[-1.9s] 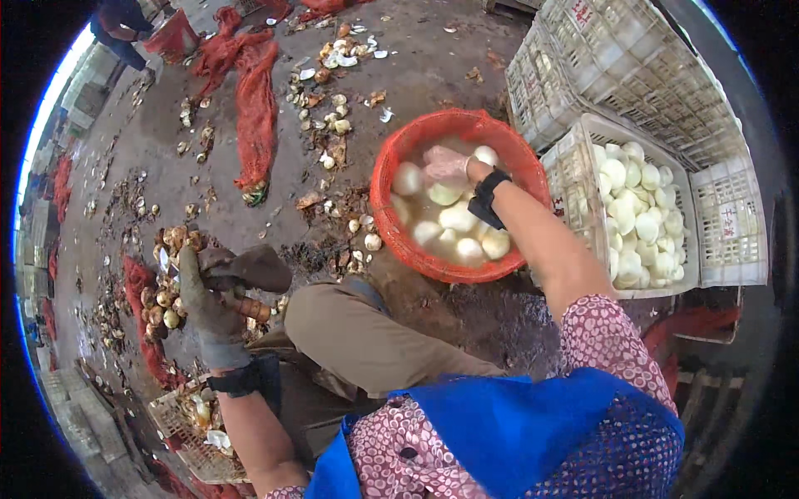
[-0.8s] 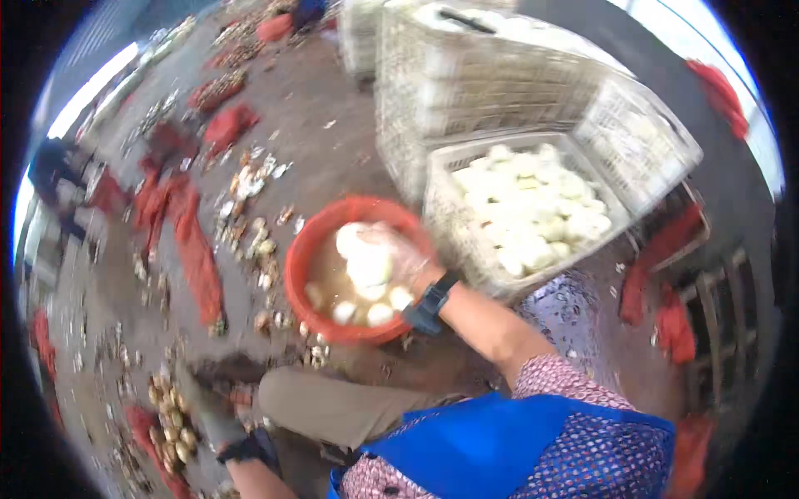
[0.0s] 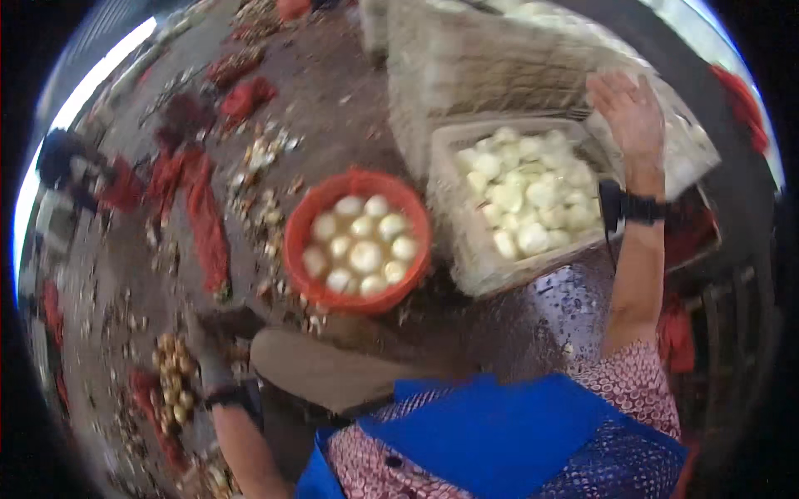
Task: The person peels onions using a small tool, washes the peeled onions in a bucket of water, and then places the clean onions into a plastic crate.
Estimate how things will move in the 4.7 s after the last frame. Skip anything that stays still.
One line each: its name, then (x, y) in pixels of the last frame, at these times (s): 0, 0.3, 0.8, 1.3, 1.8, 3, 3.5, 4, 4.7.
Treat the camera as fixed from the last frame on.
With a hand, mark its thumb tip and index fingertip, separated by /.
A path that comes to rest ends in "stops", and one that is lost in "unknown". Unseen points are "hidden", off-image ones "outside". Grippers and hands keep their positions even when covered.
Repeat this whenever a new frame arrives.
wooden-handled knife: (229, 360) (227, 361) (221, 357) (226, 357) (225, 356) (226, 349) (235, 344) (242, 339) (223, 366)
loose dark work glove: (231, 323) (220, 330) (219, 328) (221, 329) (217, 328) (223, 320) (242, 313) (245, 308) (220, 337)
large peeled onion: hidden hidden hidden hidden (350, 253) (354, 244) (497, 128) hidden hidden
left hand: (188, 305)/(205, 303) (169, 324)/(188, 319) (170, 322)/(186, 319) (175, 318)/(196, 317) (175, 317)/(196, 316) (181, 307)/(202, 312) (202, 298)/(216, 293) (199, 292)/(214, 292) (172, 327)/(188, 321)
right hand: (597, 81)/(590, 74) (362, 281)/(348, 270) (339, 276)/(348, 270) (372, 261)/(378, 249) (336, 247)/(345, 244) (337, 239)/(335, 234) (495, 123)/(496, 100) (505, 114)/(487, 113) (369, 259)/(369, 250)

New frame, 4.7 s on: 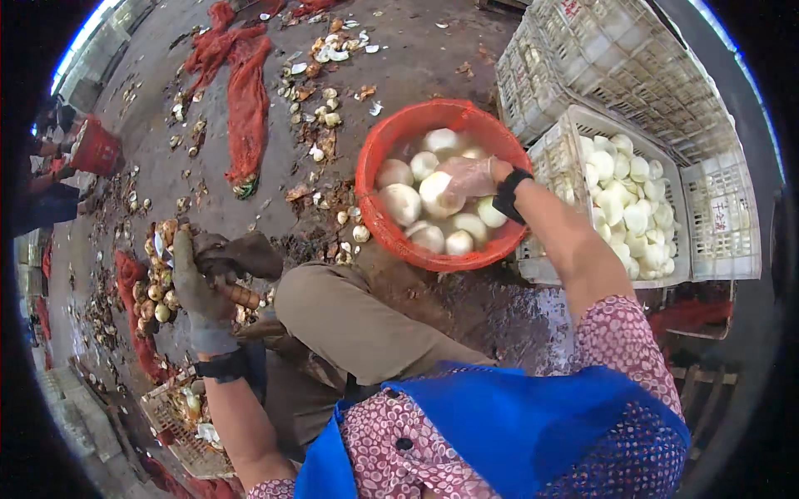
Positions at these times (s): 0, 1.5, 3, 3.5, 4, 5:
loose dark work glove: (243, 256) (252, 239) (231, 257) (247, 246) (244, 239) (246, 246)
peeled onion: hidden hidden hidden (467, 167) (765, 189) hidden
left hand: (179, 233)/(203, 227) (193, 214)/(218, 215) (163, 246)/(196, 240) (184, 223)/(207, 220) (199, 212)/(222, 211) (178, 224)/(213, 226)
right hand: (447, 204)/(447, 193) (490, 133)/(485, 130) (421, 201)/(413, 192) (460, 174)/(461, 149) unknown

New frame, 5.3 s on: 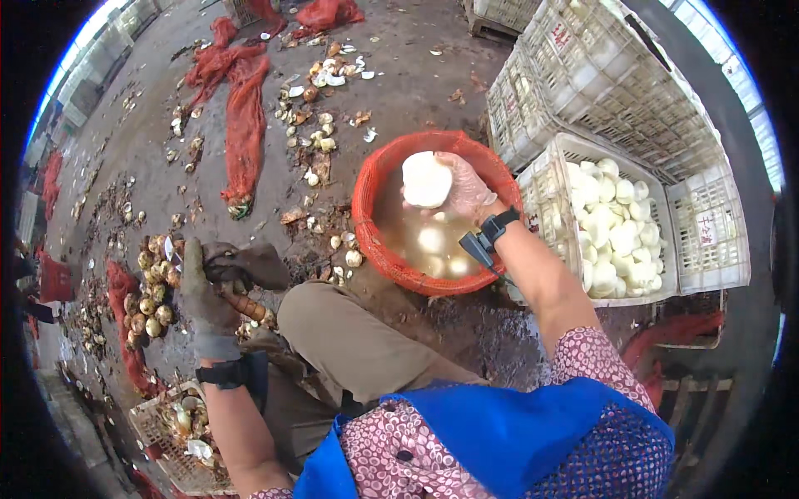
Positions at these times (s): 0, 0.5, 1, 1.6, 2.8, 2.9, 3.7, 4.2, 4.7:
wooden-handled knife: (245, 306) (244, 304) (248, 276) (251, 287) (257, 291) (256, 293) (248, 283) (243, 285) (237, 289)
loose dark work glove: (248, 266) (246, 266) (260, 239) (261, 247) (263, 252) (265, 253) (257, 246) (246, 249) (242, 245)
handful of peeled onions: (426, 180) (415, 177) (713, 185) hidden hidden hidden hidden hidden hidden
handful of peeled onions: hidden hidden hidden hidden (411, 222) (413, 220) (634, 199) hidden hidden
left hand: (191, 239)/(219, 244) (193, 235)/(219, 238) (204, 211)/(229, 212) (210, 215)/(232, 218) (208, 224)/(238, 234) (207, 225)/(239, 232) (209, 220)/(228, 223) (216, 224)/(225, 221) (183, 229)/(210, 223)
right hand: (437, 152)/(412, 166) (420, 191)/(423, 174) (697, 179)/(716, 171) (511, 191)/(502, 175) (405, 213)/(398, 214) (403, 211)/(397, 207) (661, 207)/(644, 179) (740, 186)/(749, 184) (435, 183)/(437, 181)

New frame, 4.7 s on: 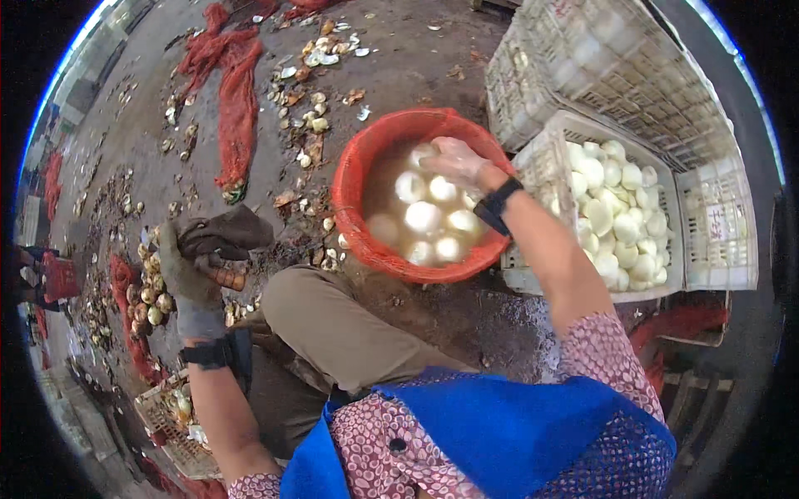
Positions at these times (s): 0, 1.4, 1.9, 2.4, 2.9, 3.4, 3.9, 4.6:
wooden-handled knife: (225, 277) (221, 290) (228, 288) (231, 267) (225, 267) (208, 299) (219, 299) (222, 292)
loose dark work glove: (228, 233) (220, 248) (223, 250) (235, 230) (222, 227) (206, 256) (223, 248) (226, 245)
pair of peeled onions: hidden (405, 197) (460, 168) hidden hidden hidden hidden hidden
large peeled onion: hidden hidden hidden hidden (457, 213) (434, 211) (419, 210) (409, 216)
left hand: (170, 222)/(196, 213) (164, 236)/(186, 231) (177, 230)/(198, 224) (196, 208)/(217, 213) (172, 216)/(191, 214) (150, 249)/(174, 236) (162, 249)/(184, 233) (170, 233)/(194, 223)
right hand: (429, 163)/(432, 160) (394, 197)/(387, 192) (484, 158)/(445, 146) unknown

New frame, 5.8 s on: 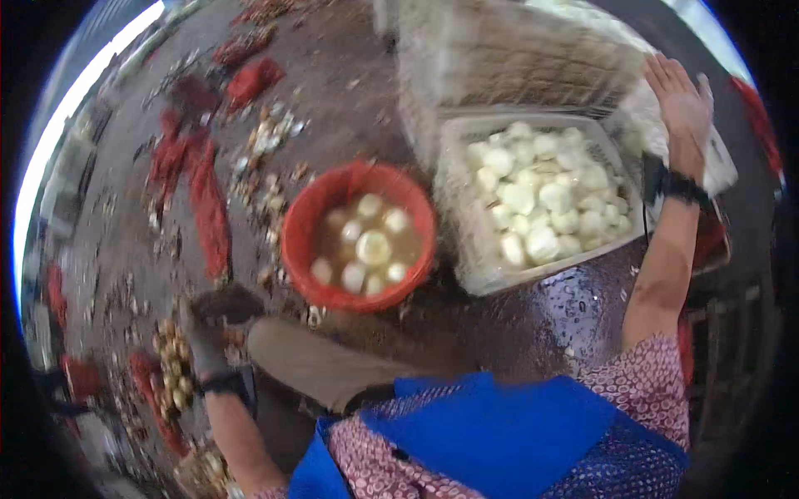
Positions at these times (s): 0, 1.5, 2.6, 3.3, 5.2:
wooden-handled knife: (233, 337) (210, 361) (219, 337) (203, 362) (205, 367)
loose dark work glove: (227, 303) (198, 334) (217, 311) (197, 329) (194, 337)
peeled onion: hidden (364, 259) (698, 68) hidden hidden
left hand: (186, 304)/(198, 299) (158, 333)/(173, 319) (183, 301)/(204, 296) (155, 331)/(172, 317) (155, 335)/(166, 326)
right hand: (690, 71)/(659, 53) (374, 266)/(373, 253) (680, 77)/(700, 62) (386, 229)/(384, 221) (331, 235)/(327, 230)

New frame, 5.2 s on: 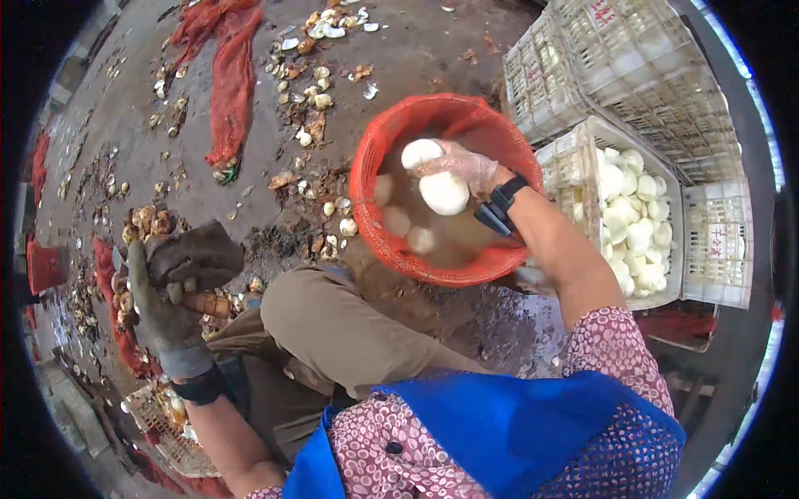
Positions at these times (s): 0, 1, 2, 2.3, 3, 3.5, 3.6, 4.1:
wooden-handled knife: (206, 303) (222, 256) (220, 297) (227, 281) (220, 304) (220, 301) (223, 304) (221, 308)
loose dark work glove: (197, 257) (233, 212) (214, 255) (228, 232) (215, 252) (213, 251) (218, 252) (209, 257)
pair of peeled onions: (437, 180) (619, 191) hidden hidden hidden hidden hidden hidden
peeled onion: hidden hidden hidden hidden hidden (485, 195) (498, 206) (480, 225)
left hand: (139, 250)/(158, 236) (175, 199)/(197, 194) (154, 234)/(180, 222) (151, 245)/(177, 233) (151, 237)/(177, 221) (153, 237)/(173, 219) (154, 235)/(177, 219) (149, 250)/(169, 228)
right hand: (418, 166)/(409, 157) (631, 181)/(626, 169) (422, 223)/(408, 197) (393, 224)/(390, 221) (439, 172)/(440, 156) (463, 199)/(463, 194) (475, 204)/(480, 197) (446, 203)/(446, 217)

